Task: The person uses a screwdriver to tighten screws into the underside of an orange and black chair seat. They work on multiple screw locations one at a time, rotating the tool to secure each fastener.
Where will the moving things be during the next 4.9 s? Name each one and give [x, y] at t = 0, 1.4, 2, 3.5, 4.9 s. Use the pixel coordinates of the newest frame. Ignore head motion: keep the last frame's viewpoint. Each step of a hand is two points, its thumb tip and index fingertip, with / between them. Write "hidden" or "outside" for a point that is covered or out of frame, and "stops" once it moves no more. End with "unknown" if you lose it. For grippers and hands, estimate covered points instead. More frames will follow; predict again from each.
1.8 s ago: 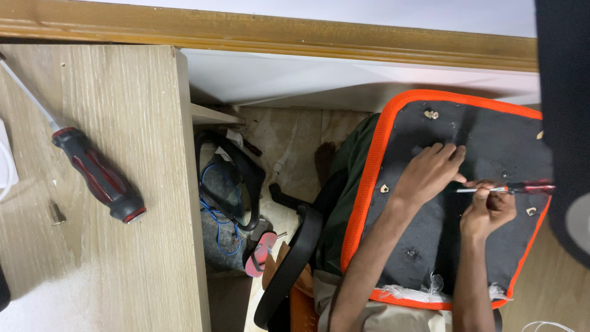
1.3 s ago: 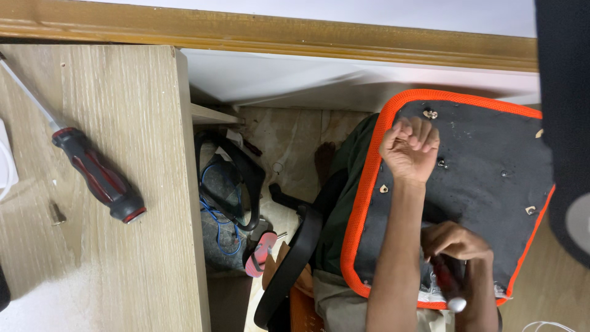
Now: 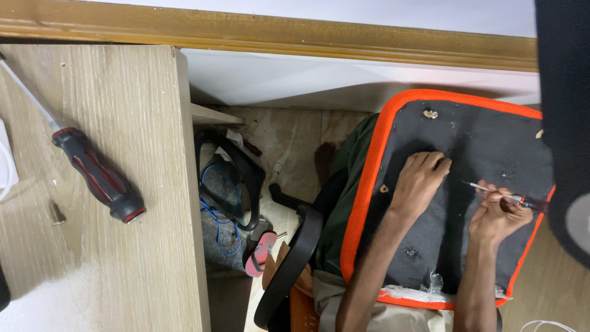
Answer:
red and black screwdriver: [518, 199] [513, 185] [513, 183] [513, 210] [471, 183]
orange and black chair seat: [450, 198] [450, 198] [450, 199] [446, 197] [434, 192]
left hand: [446, 170]/[448, 158] [442, 172]/[450, 161] [447, 173]/[451, 166] [432, 174]/[446, 152] [415, 166]/[416, 154]
right hand: [494, 188]/[500, 191] [480, 179]/[484, 179] [480, 180]/[483, 179] [472, 181]/[475, 180] [425, 165]/[433, 167]

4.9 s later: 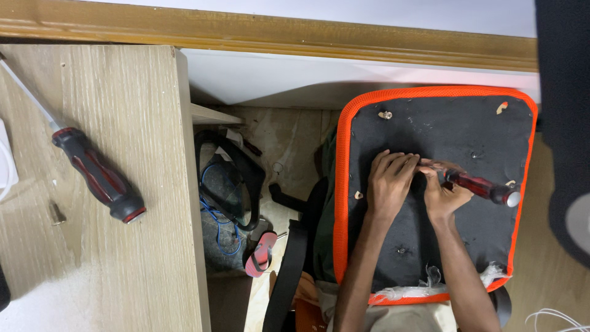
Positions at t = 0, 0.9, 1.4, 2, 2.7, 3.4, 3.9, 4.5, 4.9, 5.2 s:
red and black screwdriver: [470, 183] [466, 185] [476, 179] [465, 189] [471, 191] [458, 189] [456, 209] [445, 202] [450, 190] [458, 192]
left hand: [414, 166]/[416, 155] [415, 166]/[418, 155] [418, 165]/[422, 157] [413, 165]/[421, 156] [416, 171]/[422, 160] [405, 176]/[412, 169] [397, 177]/[408, 168] [401, 168]/[403, 164] [401, 169]/[409, 162] [405, 167]/[410, 158]
right hand: [424, 165]/[432, 167] [431, 166]/[429, 162] [427, 162]/[432, 155] [425, 165]/[430, 164] [427, 166]/[428, 166] [410, 175]/[421, 174] [413, 183]/[407, 172] [404, 177]/[405, 168] [410, 172]/[410, 165] [412, 170]/[415, 168]

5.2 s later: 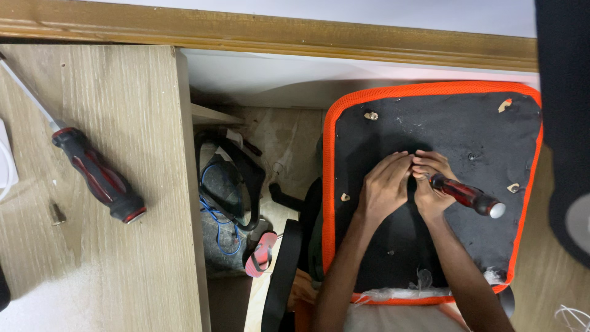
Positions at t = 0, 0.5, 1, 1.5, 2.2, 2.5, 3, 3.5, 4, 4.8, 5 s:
red and black screwdriver: [459, 191] [442, 185] [449, 192] [449, 196] [437, 198] [445, 193] [441, 201] [442, 194] [445, 199] [440, 201] [437, 198]
left hand: [406, 167]/[410, 157] [400, 166]/[409, 159] [400, 173]/[401, 162] [391, 171]/[402, 164] [391, 169]/[400, 163] [391, 173]/[402, 161] [392, 169]/[400, 164] [390, 172]/[402, 160] [396, 171]/[401, 163] [392, 170]/[399, 163] [391, 170]/[400, 162]
right hand: [413, 169]/[415, 167] [409, 168]/[413, 163] [406, 169]/[412, 168] [404, 175]/[405, 170] [402, 173]/[402, 170] [406, 168]/[410, 170] [398, 175]/[406, 172] [406, 168]/[407, 170] [401, 176]/[408, 169] [399, 173]/[406, 174] [404, 170]/[406, 173]

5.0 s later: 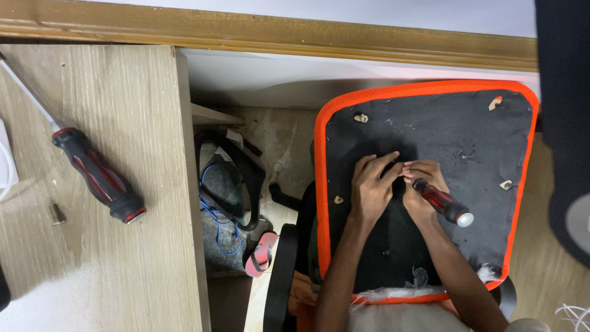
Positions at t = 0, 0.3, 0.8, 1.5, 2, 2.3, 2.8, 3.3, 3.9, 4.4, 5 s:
right hand: [404, 171]/[406, 173] [405, 169]/[409, 173] [392, 174]/[405, 172] [395, 172]/[408, 172] [402, 170]/[403, 172] [398, 170]/[404, 173] [402, 173]/[401, 171] [392, 173]/[406, 172] [395, 172]/[405, 172] [398, 172]/[398, 168] [402, 170]/[400, 173]

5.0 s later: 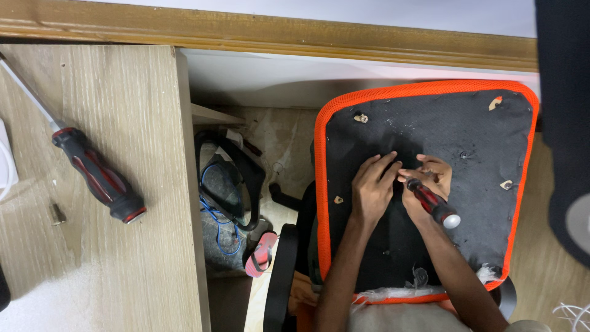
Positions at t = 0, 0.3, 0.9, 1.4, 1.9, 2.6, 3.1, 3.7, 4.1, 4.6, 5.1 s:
red and black screwdriver: [428, 198] [435, 198] [431, 207] [434, 195] [430, 194] [440, 190] [442, 195] [445, 193] [439, 193] [449, 193] [453, 196]
left hand: [393, 168]/[398, 161] [393, 170]/[399, 161] [398, 175]/[400, 166] [396, 169]/[404, 163] [389, 172]/[403, 163] [406, 171]/[404, 163] [395, 168]/[404, 164] [395, 168]/[405, 162] [392, 169]/[403, 162] [398, 170]/[401, 164] [397, 165]/[402, 162]
right hand: [402, 169]/[400, 173] [398, 181]/[403, 167] [398, 196]/[407, 183] [427, 204]/[428, 174] [407, 196]/[430, 181] [409, 191]/[438, 176] [448, 215]/[430, 175] [427, 194]/[428, 173] [412, 192]/[418, 174] [412, 193]/[426, 172] [411, 167]/[411, 168]

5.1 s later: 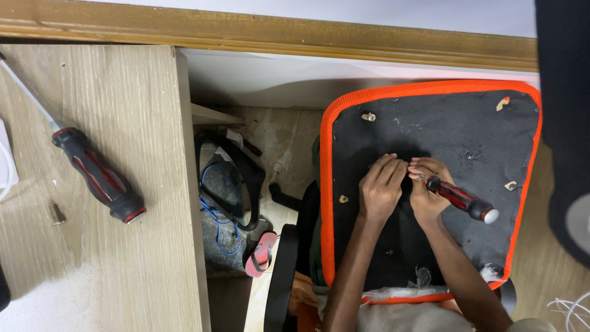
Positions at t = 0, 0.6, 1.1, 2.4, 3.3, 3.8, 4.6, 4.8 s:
red and black screwdriver: [454, 196] [447, 193] [484, 203] [509, 187] [512, 160] [478, 158] [510, 126] [514, 122]
orange and black chair seat: [426, 192] [427, 192] [427, 192] [400, 190] [381, 193] [382, 194] [432, 203] [440, 203]
left hand: [397, 165]/[403, 162] [401, 165]/[404, 160] [414, 171]/[404, 151] [428, 163]/[428, 145] [418, 158]/[418, 139] [324, 134]/[302, 126] [428, 116]/[431, 108] [443, 117]/[449, 106]
right hand: [411, 167]/[411, 168] [413, 166]/[409, 169] [434, 172]/[438, 172] [461, 165]/[464, 165] [486, 153]/[483, 154] [420, 161]/[421, 158] [485, 122]/[482, 122] [501, 115]/[498, 115]

